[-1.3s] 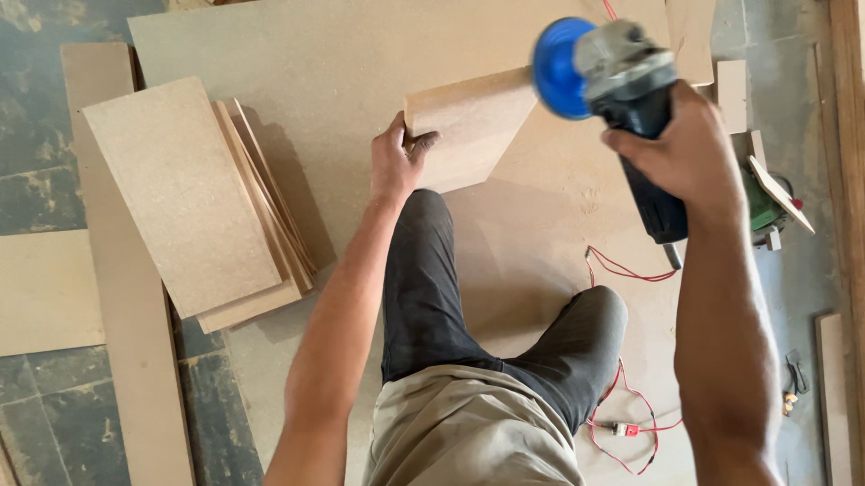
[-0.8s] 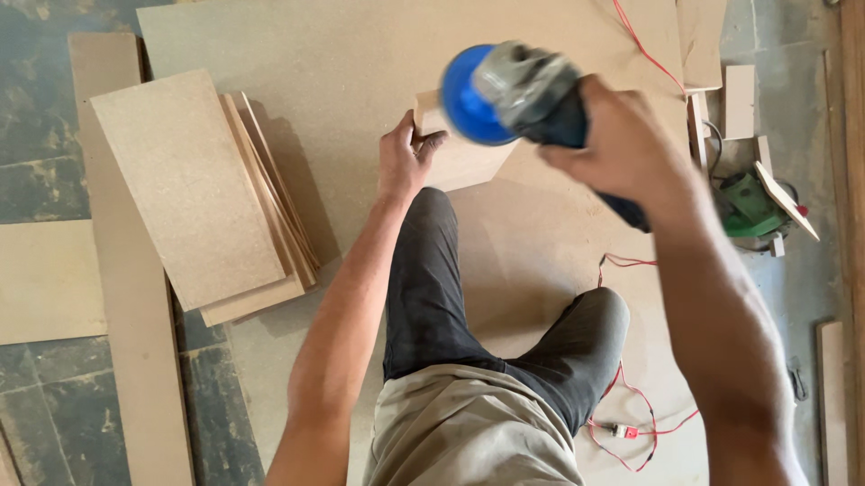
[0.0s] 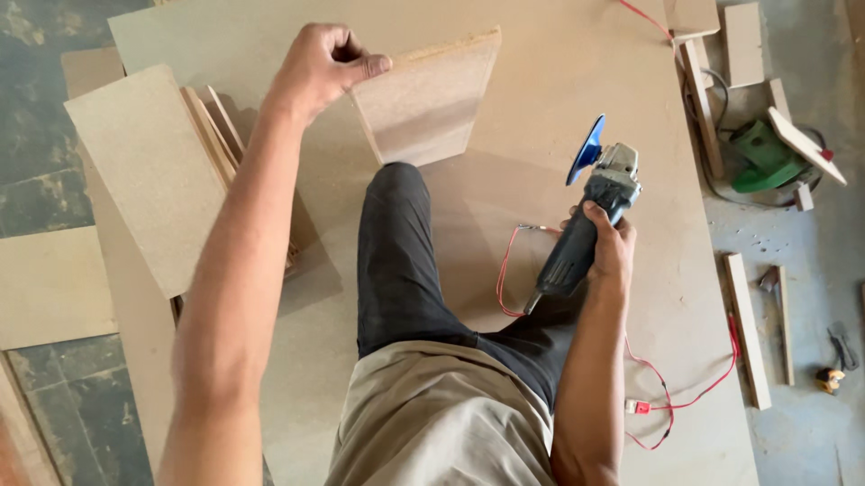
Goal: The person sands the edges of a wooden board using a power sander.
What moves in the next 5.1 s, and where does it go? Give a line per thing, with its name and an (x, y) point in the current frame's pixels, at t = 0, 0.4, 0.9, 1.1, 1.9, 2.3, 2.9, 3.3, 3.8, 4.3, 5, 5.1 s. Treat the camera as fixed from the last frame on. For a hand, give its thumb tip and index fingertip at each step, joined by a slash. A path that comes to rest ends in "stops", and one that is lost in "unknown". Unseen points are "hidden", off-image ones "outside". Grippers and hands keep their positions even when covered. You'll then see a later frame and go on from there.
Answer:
light wooden board: (426, 99) (444, 103) (426, 49) (458, 38) (459, 23) (440, 100) (466, 123) (482, 142) (457, 82) (452, 75) (465, 73) (462, 69)
power sander with blue disc: (595, 213) (594, 229) (609, 222) (603, 215) (603, 227) (612, 237) (604, 227) (623, 243) (620, 188) (589, 136) (442, 99) (452, 93)
left hand: (386, 66)/(363, 65) (450, 79)/(431, 57) outside/(309, 13) outside/(315, 20) (360, 15)/(353, 46) (368, 108)/(363, 112) (413, 149)/(397, 130) (496, 106)/(493, 85) (418, 95)/(412, 72) (416, 89)/(408, 76) (408, 89)/(402, 86) (408, 89)/(402, 81)
right hand: (589, 205)/(586, 202) (589, 220)/(584, 213) (607, 217)/(599, 212) (603, 208)/(593, 202) (603, 223)/(588, 221) (614, 228)/(601, 225) (601, 226)/(586, 221) (635, 242)/(609, 226) (637, 189)/(608, 170) (564, 145)/(579, 127) (438, 136)/(478, 97) (446, 131)/(486, 96)

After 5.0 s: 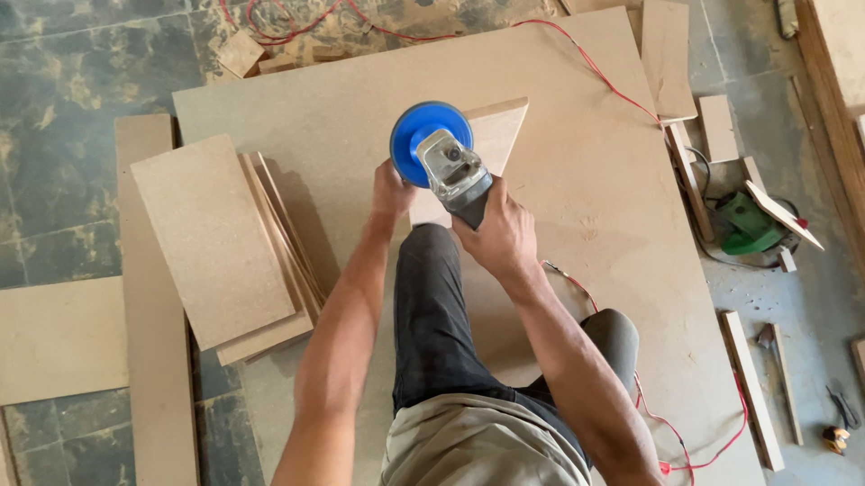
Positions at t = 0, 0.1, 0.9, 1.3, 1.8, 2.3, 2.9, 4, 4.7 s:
light wooden board: (470, 155) (468, 152) (456, 158) (446, 166) (451, 160) (448, 162) (447, 165) (450, 169) (451, 178)
power sander with blue disc: (459, 182) (468, 177) (605, 163) (493, 162) (466, 164) (544, 159) (513, 172) (548, 169) (511, 172)
right hand: (457, 213)/(491, 180) (463, 209)/(498, 180) (576, 182)/(610, 164) (483, 191)/(517, 168) (462, 196)/(496, 166) (525, 185)/(564, 164) (498, 199)/(535, 176) (528, 195)/(564, 173) (500, 199)/(534, 172)

